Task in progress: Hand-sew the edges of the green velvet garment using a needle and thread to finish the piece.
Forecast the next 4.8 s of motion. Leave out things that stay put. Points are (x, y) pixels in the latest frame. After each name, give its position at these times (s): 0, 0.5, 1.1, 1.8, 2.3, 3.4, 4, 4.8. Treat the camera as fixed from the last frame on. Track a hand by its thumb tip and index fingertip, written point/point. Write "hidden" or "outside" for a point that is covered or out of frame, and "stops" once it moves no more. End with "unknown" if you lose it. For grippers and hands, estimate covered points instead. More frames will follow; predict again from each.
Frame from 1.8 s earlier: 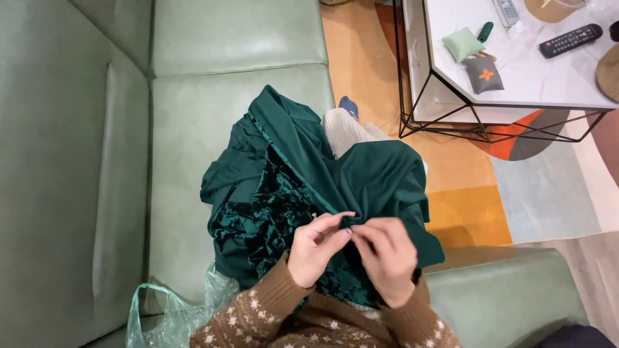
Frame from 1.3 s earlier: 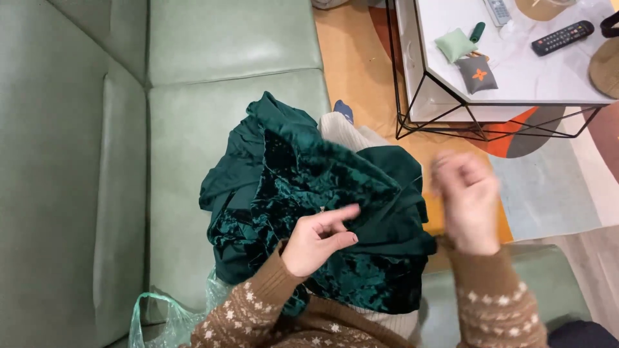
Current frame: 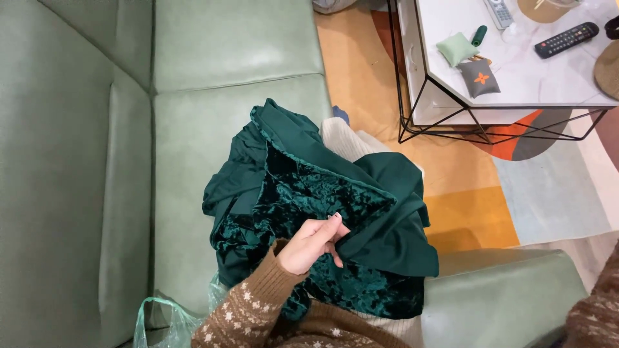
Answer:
green velvet garment: (315, 206) (312, 206) (313, 209) (390, 162) (330, 198) (315, 186) stops
left hand: (339, 217)/(356, 242) (355, 236)/(356, 226) (312, 189)/(318, 192) outside (278, 139)/(265, 137) (350, 236)/(351, 220) (352, 236)/(352, 217) (350, 236)/(348, 214)

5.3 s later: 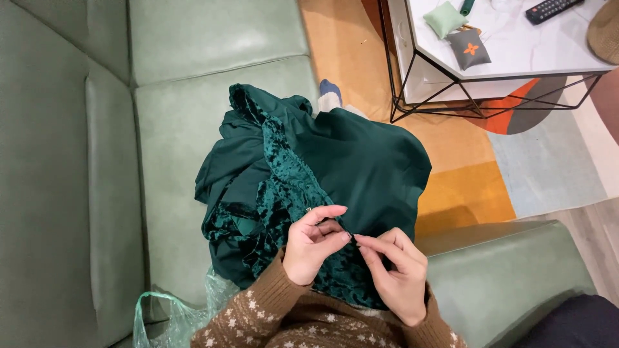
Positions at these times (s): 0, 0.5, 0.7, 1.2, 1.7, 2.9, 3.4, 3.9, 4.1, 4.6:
sewing needle with thread: (354, 239) (354, 238) (353, 239) (353, 240) (351, 236) (347, 237) (348, 235) (341, 232) stops
left hand: (348, 236)/(345, 211) (348, 236)/(345, 210) (349, 237)/(345, 210) (349, 238)/(345, 210) (341, 228)/(338, 208) (339, 231)/(336, 208) (340, 232)/(331, 205) (331, 226)/(329, 208) stops
right hand: (361, 246)/(358, 235) (363, 245)/(358, 236) (359, 246)/(358, 236) (356, 245)/(358, 239) (357, 243)/(356, 232) (355, 245)/(348, 238) (355, 239)/(351, 234) (356, 243)/(344, 233) (359, 240)/(344, 234) (350, 239)/(342, 235)

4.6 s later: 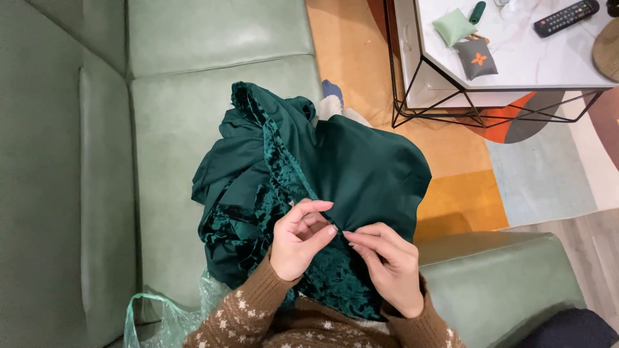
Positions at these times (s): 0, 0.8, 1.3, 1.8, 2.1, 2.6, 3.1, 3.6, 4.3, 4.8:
left hand: (335, 229)/(332, 206) (328, 223)/(327, 201) (330, 224)/(328, 202) (332, 228)/(330, 200) (334, 227)/(329, 203) (338, 239)/(332, 203) (327, 240)/(322, 216) (326, 236)/(318, 211) (330, 241)/(325, 209) (331, 241)/(326, 208)
right hand: (354, 241)/(346, 235) (357, 240)/(341, 228) (352, 241)/(340, 230) (355, 238)/(342, 231) (348, 239)/(342, 232) (354, 243)/(350, 246) (358, 256)/(348, 246) (359, 253)/(345, 244) (367, 251)/(348, 244) (362, 253)/(346, 245)

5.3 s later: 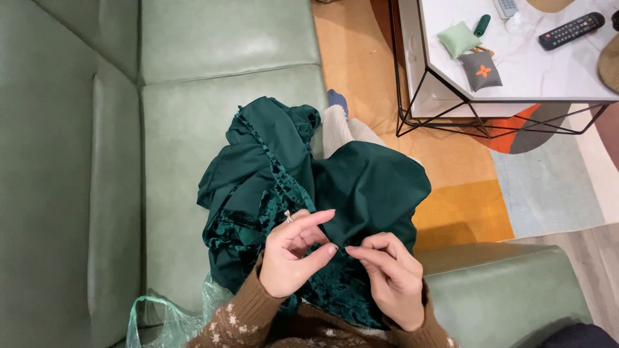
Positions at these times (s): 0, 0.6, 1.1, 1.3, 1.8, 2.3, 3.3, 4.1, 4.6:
green velvet garment: (309, 197) (310, 197) (312, 198) (312, 198) (311, 198) (306, 202) (324, 203) (313, 202) (314, 201)
sewing needle with thread: (343, 248) (342, 248) (346, 250) (348, 247) (350, 241) (374, 210) (399, 150) hidden hidden
left hand: (335, 245)/(331, 211) (334, 245)/(329, 211) (337, 245)/(329, 211) (339, 243)/(331, 213) (346, 243)/(346, 211) (355, 224)/(365, 209) (350, 221)/(337, 234) (327, 206)/(348, 240) (341, 227)/(346, 242)
right hand: (361, 253)/(349, 248) (364, 251)/(349, 248) (358, 251)/(352, 249) (358, 248)/(354, 247) (359, 245)/(356, 239) (375, 219)/(376, 212) (404, 140)/(406, 150) (593, 1)/(593, 10) (605, 0)/(600, 9)

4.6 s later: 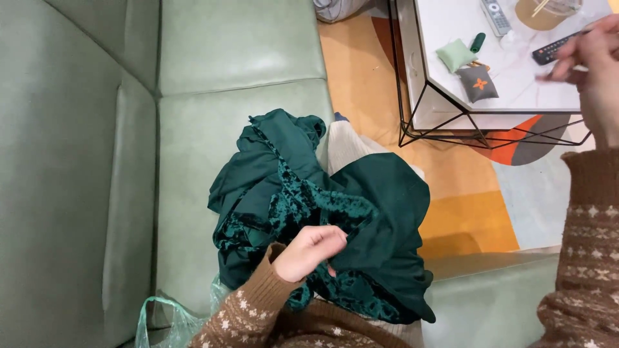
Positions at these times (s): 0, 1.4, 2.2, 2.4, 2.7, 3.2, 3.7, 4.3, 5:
green velvet garment: (318, 213) (313, 193) (315, 195) stops
sewing needle with thread: hidden (363, 251) (349, 242) (349, 242) (349, 243) (347, 244) (346, 248) (348, 248) (342, 248)
left hand: (344, 238)/(350, 253) (317, 218)/(303, 201) (341, 243)/(337, 221) (341, 245)/(338, 221) (342, 246)/(337, 220) (343, 247)/(339, 221) (343, 248)/(339, 223) (338, 243)/(334, 220) (336, 246)/(334, 221)
right hand: (587, 28)/(584, 36) (373, 256)/(368, 254) (364, 255)/(357, 243) (365, 255)/(357, 244) (359, 258)/(354, 244) (361, 254)/(353, 244) (352, 257)/(351, 248) (353, 255)/(353, 249) (361, 256)/(347, 250)

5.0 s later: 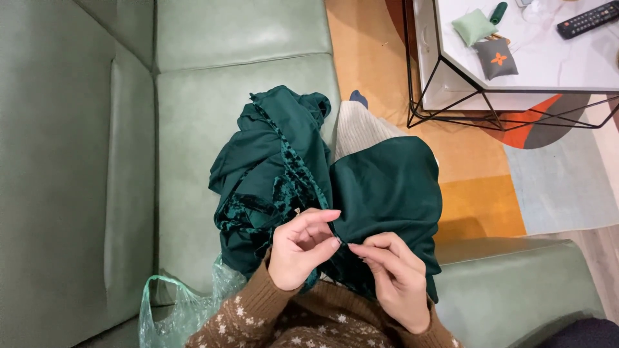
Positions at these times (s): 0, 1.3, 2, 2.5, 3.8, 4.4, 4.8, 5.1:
right hand: (366, 252)/(351, 246) (362, 257)/(350, 244) (358, 257)/(348, 245) (352, 256)/(346, 247) (357, 253)/(347, 244) (356, 253)/(347, 245) (360, 253)/(347, 244) (352, 256)/(347, 244)

